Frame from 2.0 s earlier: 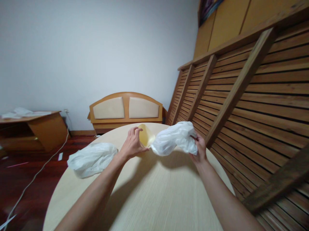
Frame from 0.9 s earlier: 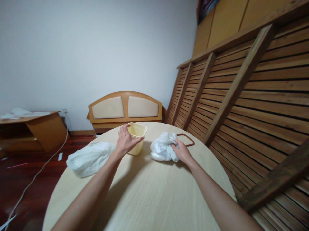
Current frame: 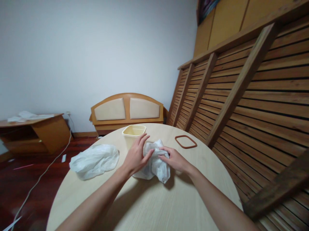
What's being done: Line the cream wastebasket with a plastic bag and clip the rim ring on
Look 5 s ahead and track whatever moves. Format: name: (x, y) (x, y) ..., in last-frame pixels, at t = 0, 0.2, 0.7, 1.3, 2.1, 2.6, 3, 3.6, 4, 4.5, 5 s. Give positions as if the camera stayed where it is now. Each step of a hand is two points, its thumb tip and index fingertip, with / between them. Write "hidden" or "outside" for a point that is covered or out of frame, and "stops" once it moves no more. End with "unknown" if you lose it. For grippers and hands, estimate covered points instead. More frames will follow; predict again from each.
white plastic bag: (154, 161) (157, 163) (156, 162) (154, 168) (152, 161) (152, 156) (162, 161) (160, 166) (156, 173) (156, 168) (169, 156)
left hand: (151, 149)/(148, 136) (148, 163)/(146, 146) (136, 163)/(142, 156) (155, 173)/(160, 159) (132, 150)/(133, 147) (127, 151)/(124, 152) (139, 166)/(140, 170) (149, 169)/(153, 169) (148, 164)/(149, 166) (151, 165)/(148, 151) (143, 167)/(141, 149)
right hand: (158, 156)/(155, 151) (163, 152)/(160, 150) (176, 138)/(175, 140) (160, 154)/(159, 151) (165, 153)/(165, 150) (188, 140)/(185, 138) (187, 137)/(189, 138) (167, 144)/(166, 144) (153, 165)/(150, 163) (159, 156)/(157, 154) (192, 133)/(193, 132)

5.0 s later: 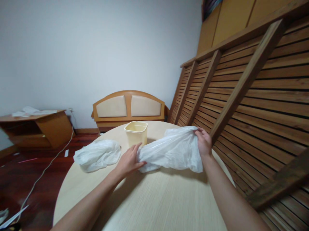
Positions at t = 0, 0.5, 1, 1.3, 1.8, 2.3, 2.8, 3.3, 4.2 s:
white plastic bag: (170, 151) (167, 150) (167, 152) (167, 151) (168, 151) (168, 154) (171, 154) (171, 156) (165, 158)
left hand: (144, 162)/(143, 145) (136, 146)/(140, 144) (135, 146)/(133, 145) (135, 146)/(135, 147) (133, 141)/(131, 147) (146, 155)/(146, 143) (152, 171)/(154, 160) (163, 170)/(166, 152) (138, 144)/(139, 150)
right hand: (194, 130)/(194, 129) (195, 129)/(195, 129) (194, 133)/(197, 134) (195, 131)/(197, 133) (198, 131)/(199, 132) (194, 136)/(195, 134) (197, 132)/(196, 130) (201, 132)/(199, 128) (203, 131)/(202, 129)

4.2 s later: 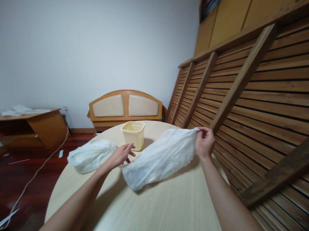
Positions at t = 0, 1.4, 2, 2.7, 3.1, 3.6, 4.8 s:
white plastic bag: (162, 158) (156, 163) (152, 166) (153, 168) stops
left hand: (135, 144)/(136, 150) (147, 161)/(151, 155) (146, 172)/(145, 166) (144, 180)/(151, 160) (143, 177)/(145, 158) (143, 184)/(151, 166) (143, 187)/(149, 164)
right hand: (199, 131)/(199, 129) (192, 133)/(191, 143) (178, 155)/(178, 155) (168, 155)/(170, 158) (181, 149)/(183, 151) (175, 158)/(177, 159) (182, 151)/(181, 151)

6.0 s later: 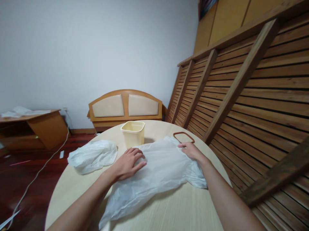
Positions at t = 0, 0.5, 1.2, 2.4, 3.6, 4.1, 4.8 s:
white plastic bag: (154, 171) (155, 171) (158, 171) (156, 167) (163, 169) (162, 170) (152, 174)
left hand: (146, 163)/(145, 160) (135, 149)/(135, 152) (138, 147)/(138, 150) (138, 149)/(136, 145) (157, 187)/(161, 183) (160, 190)/(160, 175) (147, 187)/(152, 157)
right hand: (181, 149)/(177, 147) (182, 150)/(182, 152) (191, 153)/(189, 152) (188, 145)/(185, 144) (155, 163)/(153, 154) (155, 155)/(152, 145) (155, 192)/(148, 170)

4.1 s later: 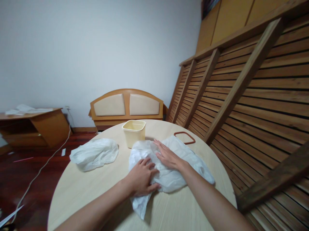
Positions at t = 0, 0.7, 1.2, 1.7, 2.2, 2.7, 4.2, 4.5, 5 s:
white plastic bag: (163, 169) (153, 173) (152, 166) (151, 160) (152, 161) (152, 162) (152, 167) stops
left hand: (161, 189)/(160, 174) (147, 185)/(153, 156) (145, 176)/(143, 161) (141, 168)/(139, 158) (141, 174)/(138, 153) (144, 177)/(141, 153) (148, 175)/(148, 163) (149, 171)/(143, 170) (126, 150)/(125, 150)
right hand: (156, 154)/(152, 144) (155, 190)/(148, 169) (166, 170)/(160, 156) (173, 162)/(177, 155) (190, 165)/(185, 163) (174, 154)/(179, 157) (159, 157)/(162, 149) (159, 157)/(162, 148) (143, 187)/(137, 161)

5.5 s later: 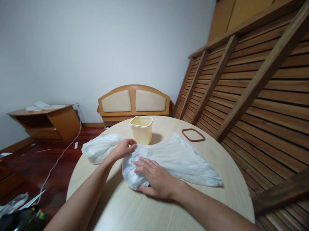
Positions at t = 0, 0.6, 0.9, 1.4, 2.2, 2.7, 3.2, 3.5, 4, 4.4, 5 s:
white plastic bag: (166, 162) (168, 161) (168, 162) (170, 161) (166, 163) (158, 159) (158, 155) (158, 157) (154, 155) (155, 153) (155, 157)
left hand: (137, 145)/(137, 146) (147, 152)/(144, 145) (156, 171)/(153, 150) (158, 177)/(156, 153) (160, 172)/(158, 154) (149, 167)/(149, 158) (158, 160)/(160, 153) (156, 161)/(156, 161) (155, 159)/(151, 162) (156, 153)/(154, 161) (158, 158)/(155, 163)
right hand: (139, 193)/(133, 173) (149, 190)/(145, 150) (155, 179)/(150, 144) (156, 176)/(150, 153) (159, 170)/(155, 158) (181, 159)/(177, 159) (182, 155)/(177, 156) (189, 151)/(184, 153) (180, 154)/(180, 152) (178, 154)/(179, 154) (156, 165)/(153, 153)

